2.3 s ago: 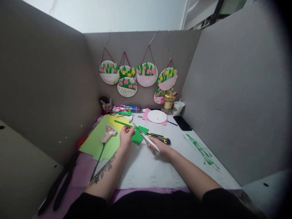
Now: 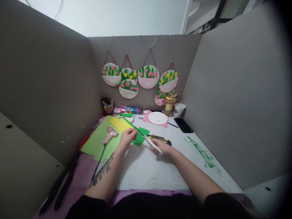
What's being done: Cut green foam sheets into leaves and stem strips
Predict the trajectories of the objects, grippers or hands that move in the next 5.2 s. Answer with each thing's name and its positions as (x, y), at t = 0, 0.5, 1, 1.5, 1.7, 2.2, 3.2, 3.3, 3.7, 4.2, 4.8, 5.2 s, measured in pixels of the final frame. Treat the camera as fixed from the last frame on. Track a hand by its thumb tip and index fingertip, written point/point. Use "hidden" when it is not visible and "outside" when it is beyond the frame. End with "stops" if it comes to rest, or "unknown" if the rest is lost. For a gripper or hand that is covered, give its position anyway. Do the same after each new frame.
narrow green foam strip: (133, 126) (133, 126) (134, 127) (134, 127) (134, 127) (135, 128) (138, 132) (138, 132) (140, 133) (140, 134) (141, 135) (142, 136)

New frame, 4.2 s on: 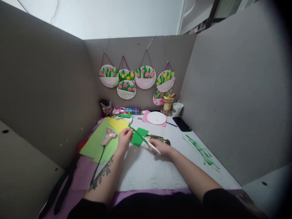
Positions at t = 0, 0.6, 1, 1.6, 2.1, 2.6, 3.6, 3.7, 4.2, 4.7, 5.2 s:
white-handled scissors: (147, 142) (147, 141) (147, 141) (148, 141) (148, 141) (157, 128) (162, 134) stops
narrow green foam strip: (139, 134) (140, 136) (140, 137) (141, 144) (141, 146) (144, 142) (144, 139) (145, 141) (145, 141) (144, 136) (144, 136)
left hand: (133, 130)/(132, 134) (135, 131)/(133, 135) (136, 132)/(134, 137) (136, 135)/(134, 138) (137, 136)/(134, 139) (139, 134)/(135, 137) (142, 136)/(141, 138) (142, 137)/(141, 139) (143, 137)/(142, 138) (149, 139)/(145, 142) (148, 140)/(146, 142)
right hand: (150, 152)/(150, 148) (150, 151)/(151, 148) (150, 151)/(151, 148) (153, 151)/(153, 148) (154, 151)/(154, 148) (159, 136)/(162, 133) (147, 145)/(145, 144) (148, 146)/(146, 145) (148, 146)/(145, 144) (147, 143)/(146, 142) (147, 142)/(147, 143)

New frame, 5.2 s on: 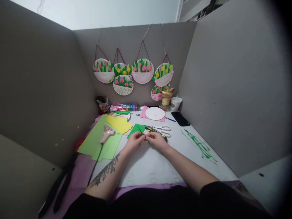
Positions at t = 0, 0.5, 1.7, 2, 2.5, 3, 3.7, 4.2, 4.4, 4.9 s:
narrow green foam strip: (142, 133) (141, 134) (141, 135) (141, 134) (134, 131) (139, 133) (142, 134) (138, 136) stops
left hand: (146, 136)/(144, 138) (144, 136)/(141, 139) (144, 134)/(140, 139) (143, 133)/(138, 139) (132, 127)/(129, 133) (138, 129)/(133, 136) (145, 135)/(140, 139) (138, 130)/(133, 135) stops

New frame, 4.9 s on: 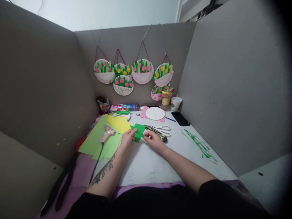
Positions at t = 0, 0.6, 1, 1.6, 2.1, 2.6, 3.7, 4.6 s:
narrow green foam strip: (139, 133) (140, 130) (141, 133) (135, 131) (139, 132) (138, 128) (122, 112) (123, 112)
left hand: (137, 129)/(133, 135) (134, 126)/(135, 130) (144, 135)/(139, 139) (135, 128)/(131, 133) (134, 127)/(132, 132) (129, 126)/(129, 128) (121, 127)/(123, 129) (133, 135)/(135, 133)
right hand: (145, 137)/(144, 136) (146, 135)/(148, 138) (144, 138)/(145, 140) (146, 135)/(146, 133) (145, 138)/(148, 141) (149, 129)/(151, 132) (131, 110)/(130, 109) (159, 133)/(156, 129)

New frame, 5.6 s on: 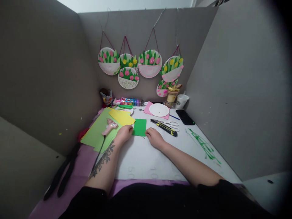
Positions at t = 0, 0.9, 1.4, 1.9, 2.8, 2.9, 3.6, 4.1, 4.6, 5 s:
dark green foam sheet: (140, 127) (140, 127) (140, 127) (140, 127) (145, 128) (146, 128) (144, 130) stops
left hand: (132, 130)/(134, 131) (139, 136)/(140, 133) (139, 136)/(140, 133) (136, 132)/(137, 131) (143, 135)/(144, 134) (141, 134)/(143, 135) (142, 136)/(143, 136) (140, 136)/(141, 137) (137, 134)/(137, 136) (136, 134)/(137, 136)
right hand: (147, 134)/(145, 135) (188, 128)/(185, 129) (145, 134)/(147, 132) (173, 124)/(171, 125) (144, 138)/(140, 139) (145, 137)/(142, 137) (147, 134)/(145, 134) (147, 135)/(147, 136) (151, 132)/(151, 134) (150, 131)/(151, 133)

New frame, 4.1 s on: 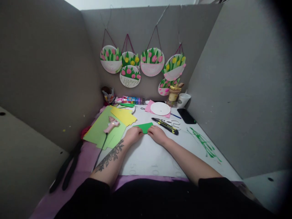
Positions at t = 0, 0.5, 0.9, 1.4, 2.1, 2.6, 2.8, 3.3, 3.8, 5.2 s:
left hand: (142, 133)/(142, 135) (139, 132)/(138, 134) (137, 131)/(138, 134) (137, 132)/(137, 133) (135, 133)/(135, 134) (140, 134)/(142, 133) (141, 134)/(143, 133) (141, 134)/(142, 135) (133, 135)/(131, 137) (143, 143)/(142, 132)
right hand: (148, 132)/(148, 134) (152, 130)/(152, 132) (151, 129)/(152, 132) (151, 129)/(152, 131) (151, 129)/(152, 129) (155, 129)/(152, 128) (154, 129)/(151, 128) (148, 135)/(147, 133) (155, 132)/(155, 134) (140, 145)/(139, 132)

